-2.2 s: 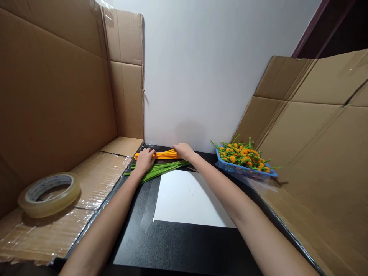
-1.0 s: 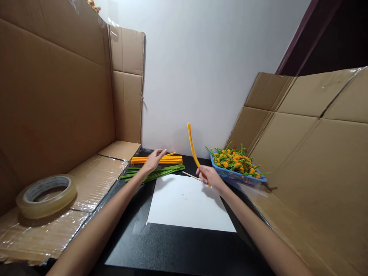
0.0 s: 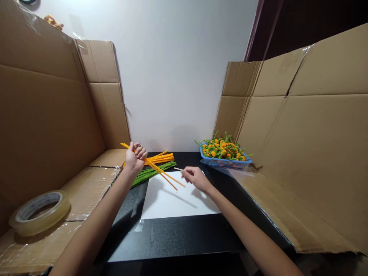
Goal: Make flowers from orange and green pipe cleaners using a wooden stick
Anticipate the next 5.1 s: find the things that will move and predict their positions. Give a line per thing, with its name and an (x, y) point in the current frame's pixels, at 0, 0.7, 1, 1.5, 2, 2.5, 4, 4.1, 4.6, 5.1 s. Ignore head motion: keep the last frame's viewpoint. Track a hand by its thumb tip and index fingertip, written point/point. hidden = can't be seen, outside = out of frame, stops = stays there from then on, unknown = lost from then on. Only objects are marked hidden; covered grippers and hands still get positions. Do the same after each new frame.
orange pipe cleaner: (152, 165) (171, 179) (173, 182) (164, 203) (165, 200) (159, 169) (152, 186) (152, 186) (152, 183) (148, 177)
orange pipe cleaner: (155, 166) (173, 180) (175, 182) (165, 204) (170, 200) (208, 185) (197, 197) (197, 197) (198, 199) (200, 202)
left hand: (132, 141)/(137, 146) (146, 143)/(149, 151) (161, 150)/(161, 151) (176, 164)/(172, 168) (182, 170)/(179, 173) (175, 157)/(177, 157) (181, 161)/(179, 158) (181, 161)/(179, 158) (180, 162)/(180, 163) (176, 164)/(179, 164)
right hand: (181, 171)/(184, 179) (166, 174)/(166, 183) (167, 171)/(165, 178) (172, 166)/(172, 173) (184, 163)/(186, 166) (188, 154)/(185, 149) (181, 161)/(181, 161) (182, 160)/(181, 161) (182, 161)/(181, 162) (180, 162)/(177, 163)

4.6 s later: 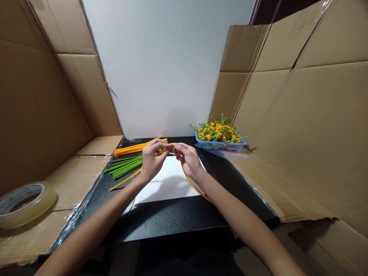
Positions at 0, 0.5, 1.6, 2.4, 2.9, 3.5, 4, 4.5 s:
orange pipe cleaner: (142, 169) (139, 164) (142, 167) (140, 172) (139, 172) (143, 146) (130, 150) (128, 150)
orange pipe cleaner: (191, 182) (193, 185) (194, 189) (199, 182) (201, 183) (204, 184) (205, 187) (204, 185)
left hand: (172, 146)/(173, 147) (168, 149)/(171, 149) (170, 149)/(170, 146) (172, 151)/(173, 149) (172, 154)/(171, 152) (168, 157)/(172, 156) (167, 158)/(173, 156) (166, 158)/(170, 158)
right hand: (175, 145)/(173, 146) (172, 146)/(170, 147) (172, 146)/(171, 147) (172, 149)/(172, 152) (172, 150)/(173, 153) (173, 153)/(174, 158) (175, 157)/(174, 157) (173, 157)/(174, 159)

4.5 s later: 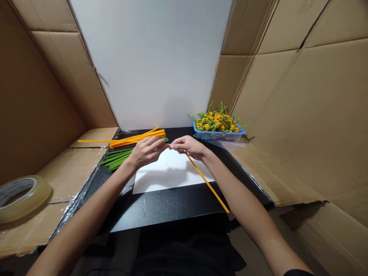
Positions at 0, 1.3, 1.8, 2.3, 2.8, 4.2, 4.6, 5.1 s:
orange pipe cleaner: (122, 141) (132, 149) (120, 150) (125, 147) (140, 142) (124, 133) (133, 136) (133, 139)
orange pipe cleaner: (201, 174) (196, 148) (197, 150) (194, 159) (195, 170) (194, 169) (195, 167) (196, 148)

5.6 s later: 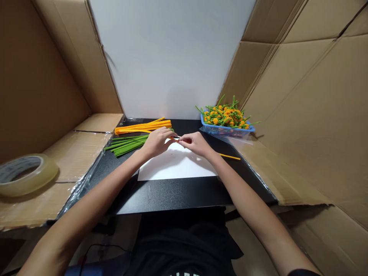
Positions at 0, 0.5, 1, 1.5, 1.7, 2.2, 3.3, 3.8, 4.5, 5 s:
orange pipe cleaner: (144, 131) (142, 133) (148, 134) (152, 133) (152, 132) (149, 132) (138, 130) (146, 134) (145, 136) (139, 139)

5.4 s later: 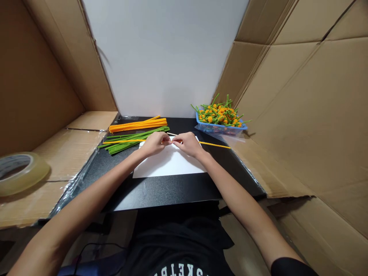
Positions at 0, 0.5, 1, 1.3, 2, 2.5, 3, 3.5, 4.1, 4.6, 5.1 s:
orange pipe cleaner: (201, 143) (201, 143) (203, 149) (203, 150) (202, 152) (201, 153) (202, 154) (201, 154) (200, 157) (199, 160) (199, 161)

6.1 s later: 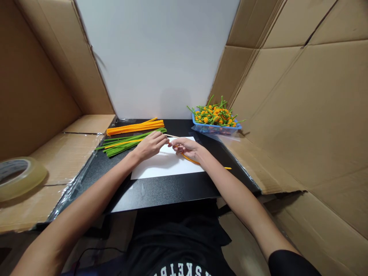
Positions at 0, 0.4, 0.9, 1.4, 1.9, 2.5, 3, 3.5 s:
orange pipe cleaner: (198, 164) (198, 164) (196, 155) (198, 152) (197, 153) (197, 155) stops

